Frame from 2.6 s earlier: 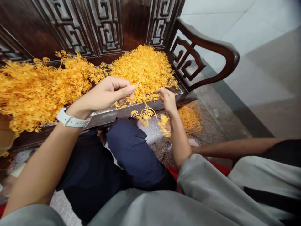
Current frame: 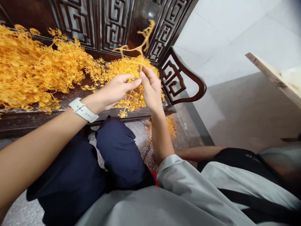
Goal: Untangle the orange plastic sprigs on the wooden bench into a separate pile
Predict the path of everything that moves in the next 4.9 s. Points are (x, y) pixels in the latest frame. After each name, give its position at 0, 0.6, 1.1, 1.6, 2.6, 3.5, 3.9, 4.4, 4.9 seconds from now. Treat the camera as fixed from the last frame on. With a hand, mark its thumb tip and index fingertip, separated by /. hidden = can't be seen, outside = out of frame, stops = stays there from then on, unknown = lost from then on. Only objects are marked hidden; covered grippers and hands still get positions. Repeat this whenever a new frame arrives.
orange plastic sprig: (139, 63) (120, 93) (111, 103) (81, 53) (101, 68) (120, 62) (125, 50) (158, 80) (131, 65)
left hand: (145, 81)/(139, 87) (133, 81)/(126, 92) (126, 87)/(120, 92) (85, 58)/(87, 64) (105, 67)/(107, 77) (114, 73)/(118, 70) (110, 60)/(114, 61) (140, 75)/(147, 82) (124, 69)/(128, 74)
right hand: (142, 72)/(138, 66) (122, 98)/(124, 103) (105, 103)/(118, 110) (104, 150)/(125, 156) (107, 91)/(117, 101) (120, 106)/(130, 117) (137, 128)/(145, 135) unknown

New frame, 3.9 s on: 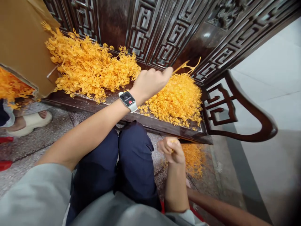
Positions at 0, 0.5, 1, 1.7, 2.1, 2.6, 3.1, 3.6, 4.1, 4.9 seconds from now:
orange plastic sprig: (181, 68) (212, 104) (181, 82) (166, 93) (171, 91) (148, 57) (150, 55) (178, 85) (150, 61) (152, 64)
left hand: (163, 74)/(165, 75) (191, 94)/(195, 102) (172, 84)/(174, 89) (155, 95)/(156, 94) (163, 93)/(165, 93) (148, 62)/(145, 70) (150, 68)/(151, 72) (172, 79)/(171, 86) (155, 66)/(155, 73) (162, 72)/(161, 78)

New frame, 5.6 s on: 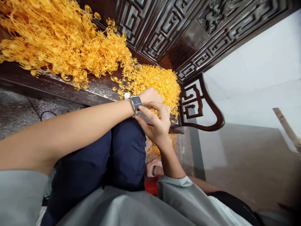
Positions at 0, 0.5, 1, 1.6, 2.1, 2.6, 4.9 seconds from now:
orange plastic sprig: hidden hidden (158, 64) (136, 46) (148, 42) hidden hidden
left hand: (157, 101)/(155, 103) (155, 99)/(153, 101) (160, 74)/(160, 80) (140, 61)/(139, 65) (147, 51)/(148, 58) unknown

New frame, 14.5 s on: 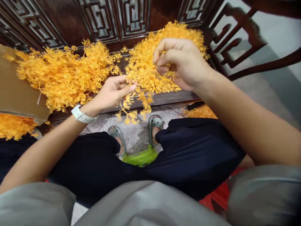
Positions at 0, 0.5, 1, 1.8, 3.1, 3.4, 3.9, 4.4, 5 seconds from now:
orange plastic sprig: (141, 93) (141, 101) (141, 116) (144, 101) (138, 98) (137, 94) (135, 96) (138, 97) (139, 90)
left hand: (139, 87)/(137, 87) (139, 98)/(136, 107) (144, 112)/(136, 117) (138, 99)/(133, 108) (115, 105)/(115, 110) (109, 101)/(109, 106) (115, 99)/(109, 104) (114, 111)/(110, 112) (121, 112)/(110, 110)
right hand: (154, 59)/(158, 63) (163, 73)/(168, 67) (177, 71)/(173, 73) (149, 68)/(138, 88) (143, 69)/(145, 77) (147, 85)/(143, 78) (143, 102)/(148, 98) (149, 91)/(157, 92) (157, 57)/(166, 70)

